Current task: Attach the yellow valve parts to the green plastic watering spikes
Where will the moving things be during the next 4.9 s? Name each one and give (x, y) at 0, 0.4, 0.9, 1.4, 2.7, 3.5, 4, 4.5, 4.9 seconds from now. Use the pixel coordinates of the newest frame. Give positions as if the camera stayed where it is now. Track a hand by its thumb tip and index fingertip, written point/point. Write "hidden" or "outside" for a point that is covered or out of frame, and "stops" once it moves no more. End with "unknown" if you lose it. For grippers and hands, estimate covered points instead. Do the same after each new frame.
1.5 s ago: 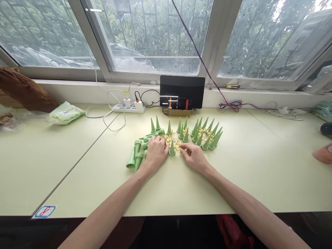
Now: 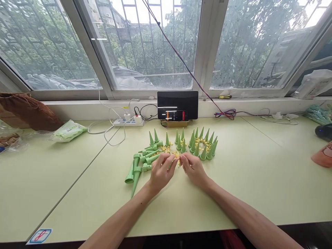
green plastic watering spike: (170, 161) (170, 161) (170, 161) (170, 161) (172, 157) (172, 153) (167, 152) (168, 152) (170, 153)
left hand: (175, 160)/(177, 158) (178, 162)/(182, 160) (178, 163)/(182, 159) (175, 156)/(169, 148) (178, 160)/(176, 160) (176, 156)/(175, 158) (171, 150)/(169, 157) (173, 151)/(170, 158) (175, 152)/(170, 160)
right hand: (182, 155)/(182, 166) (181, 157)/(180, 165) (182, 156)/(181, 159) (182, 154)/(183, 153) (182, 154)/(180, 156) (182, 154)/(182, 156) (181, 156)/(181, 157) (181, 155)/(181, 156) (180, 158)/(179, 158)

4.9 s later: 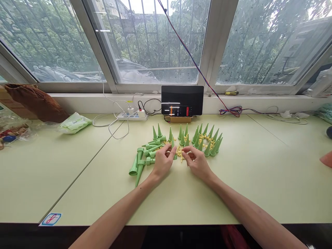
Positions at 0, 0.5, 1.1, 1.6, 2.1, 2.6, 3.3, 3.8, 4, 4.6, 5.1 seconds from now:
right hand: (183, 153)/(182, 153) (181, 154)/(180, 154) (181, 153)/(181, 157) (183, 152)/(188, 161) (181, 155)/(180, 154) (182, 153)/(185, 161) (182, 153)/(182, 160) (181, 154)/(181, 160) (181, 153)/(186, 164) (181, 153)/(182, 158) (183, 152)/(187, 163)

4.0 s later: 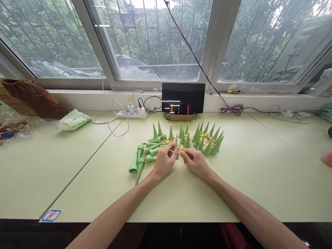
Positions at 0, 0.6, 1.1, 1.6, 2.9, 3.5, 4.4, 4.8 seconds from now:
left hand: (180, 148)/(177, 153) (180, 148)/(177, 154) (181, 149)/(178, 154) (179, 147)/(176, 153) (182, 150)/(182, 148) stops
right hand: (181, 152)/(186, 162) (182, 151)/(182, 156) (183, 150)/(187, 161) (182, 152)/(184, 156) (183, 151)/(187, 159) (183, 151)/(185, 156) (183, 151)/(183, 155) (184, 151)/(186, 157)

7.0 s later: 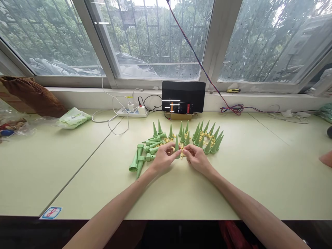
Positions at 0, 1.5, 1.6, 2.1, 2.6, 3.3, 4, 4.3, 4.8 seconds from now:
green plastic watering spike: (177, 146) (176, 145) (177, 146) (179, 154) (173, 142) (174, 138) (175, 138) (176, 135) (176, 135)
left hand: (183, 150)/(182, 151) (179, 149)/(178, 150) (180, 150)/(178, 151) (184, 156)/(186, 151) (189, 169)/(187, 174) (190, 169)/(187, 174) (190, 170)/(186, 175) (189, 171)/(183, 177) (188, 173)/(183, 179)
right hand: (183, 149)/(184, 154) (184, 147)/(188, 157) (185, 146)/(187, 154) (187, 148)/(186, 151) (177, 133)/(178, 137) (178, 128)/(178, 134) (177, 130)/(177, 129) (174, 141)/(177, 145) (171, 145)/(171, 145)

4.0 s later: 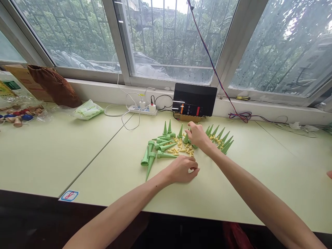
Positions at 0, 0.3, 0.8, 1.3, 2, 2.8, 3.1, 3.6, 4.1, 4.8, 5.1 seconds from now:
green plastic watering spike: (170, 128) (170, 128) (170, 128) (170, 128) (170, 127) (177, 128) (190, 145) stops
left hand: (197, 170)/(193, 174) (196, 171)/(190, 176) (195, 172)/(190, 177) (195, 172)/(189, 177) (195, 172)/(190, 176) (192, 158)/(186, 167) (186, 147)/(185, 144) (192, 152)/(193, 147) (196, 154)/(197, 153) (196, 153)/(196, 154) (195, 151)/(193, 150)
right hand: (186, 130)/(186, 129) (183, 140)/(185, 145) (179, 144)/(179, 145) (177, 145)/(180, 148) (170, 135)/(168, 127) (185, 134)/(174, 125) (198, 149)/(188, 143) (198, 148)/(189, 142) (197, 148)/(189, 141) (199, 148)/(189, 142) (199, 147)/(192, 139)

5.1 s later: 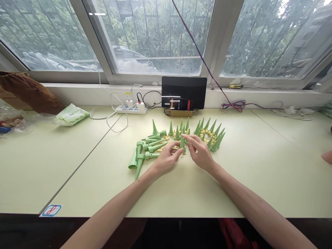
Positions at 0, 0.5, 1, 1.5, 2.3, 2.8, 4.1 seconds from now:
green plastic watering spike: (183, 142) (174, 137) (174, 137) (175, 137) (178, 137) (179, 138) (179, 140)
left hand: (185, 149)/(184, 148) (176, 140)/(177, 141) (176, 140)/(177, 142) (176, 140)/(178, 141) (177, 143)/(179, 141) (180, 144)/(181, 142) (182, 147)/(182, 145)
right hand: (190, 144)/(182, 136) (186, 148)/(183, 145) (185, 149)/(183, 149) (185, 149)/(186, 150) (187, 145)/(184, 145) stops

